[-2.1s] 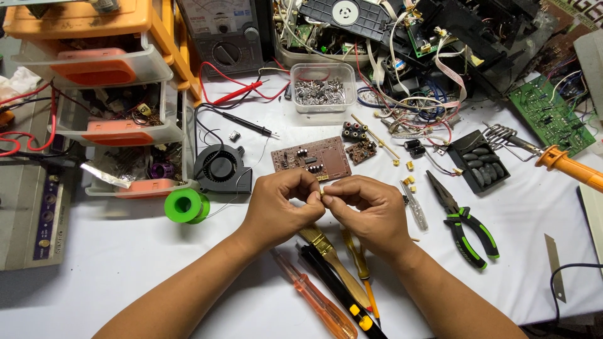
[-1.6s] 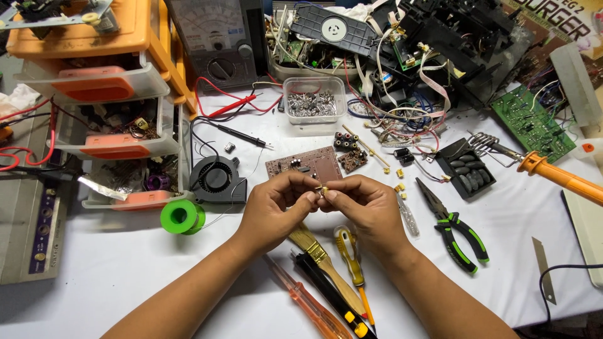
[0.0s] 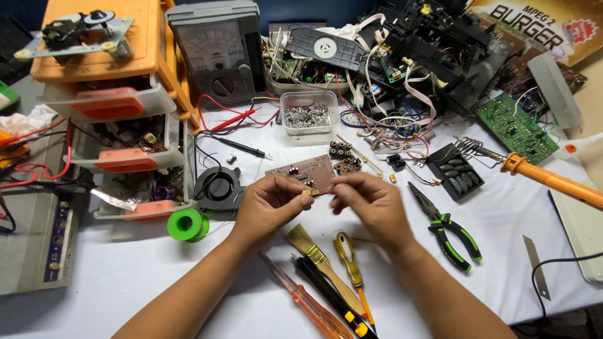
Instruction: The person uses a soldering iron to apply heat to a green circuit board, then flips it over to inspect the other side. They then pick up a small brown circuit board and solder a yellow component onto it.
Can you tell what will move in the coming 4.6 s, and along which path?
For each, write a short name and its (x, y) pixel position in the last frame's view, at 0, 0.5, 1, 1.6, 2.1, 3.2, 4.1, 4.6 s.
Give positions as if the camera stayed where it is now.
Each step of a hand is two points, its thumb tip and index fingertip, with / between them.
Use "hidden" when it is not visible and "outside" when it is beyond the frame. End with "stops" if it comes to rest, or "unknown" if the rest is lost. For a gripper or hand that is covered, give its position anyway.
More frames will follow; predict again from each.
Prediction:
small yellow component: (308, 192) (283, 162) (279, 161) (275, 155) (285, 164) stops
orange-handled soldering iron: (519, 165) (519, 165) (521, 168) (597, 181) (433, 158) (359, 195) stops
left hand: (309, 199)/(305, 189) (278, 168)/(279, 155) (274, 167)/(275, 158) (276, 166)/(275, 152) (284, 171)/(283, 162) (286, 173)/(283, 166) stops
right hand: (338, 188)/(332, 181) (488, 212)/(481, 223) (532, 165)/(537, 158) (599, 182)/(594, 176) (435, 167)/(445, 158) (365, 208)/(371, 197) stops

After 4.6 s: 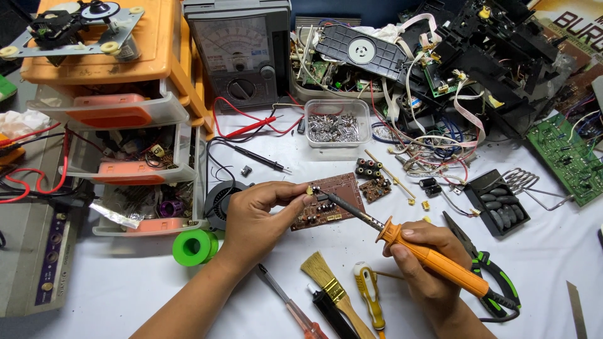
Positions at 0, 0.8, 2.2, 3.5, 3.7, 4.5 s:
left hand: (308, 198)/(305, 191) (309, 198)/(307, 192) (300, 197)/(306, 188) (302, 192)/(301, 178) (304, 193)/(301, 182) (305, 196)/(304, 185)

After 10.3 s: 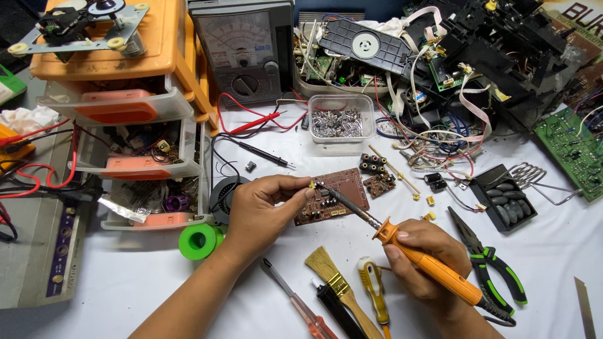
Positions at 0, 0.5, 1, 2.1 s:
orange-handled soldering iron: (392, 234) (391, 235) (391, 235) outside
right hand: (392, 246)/(402, 239) (391, 248)/(401, 238) (392, 248)/(402, 238) outside

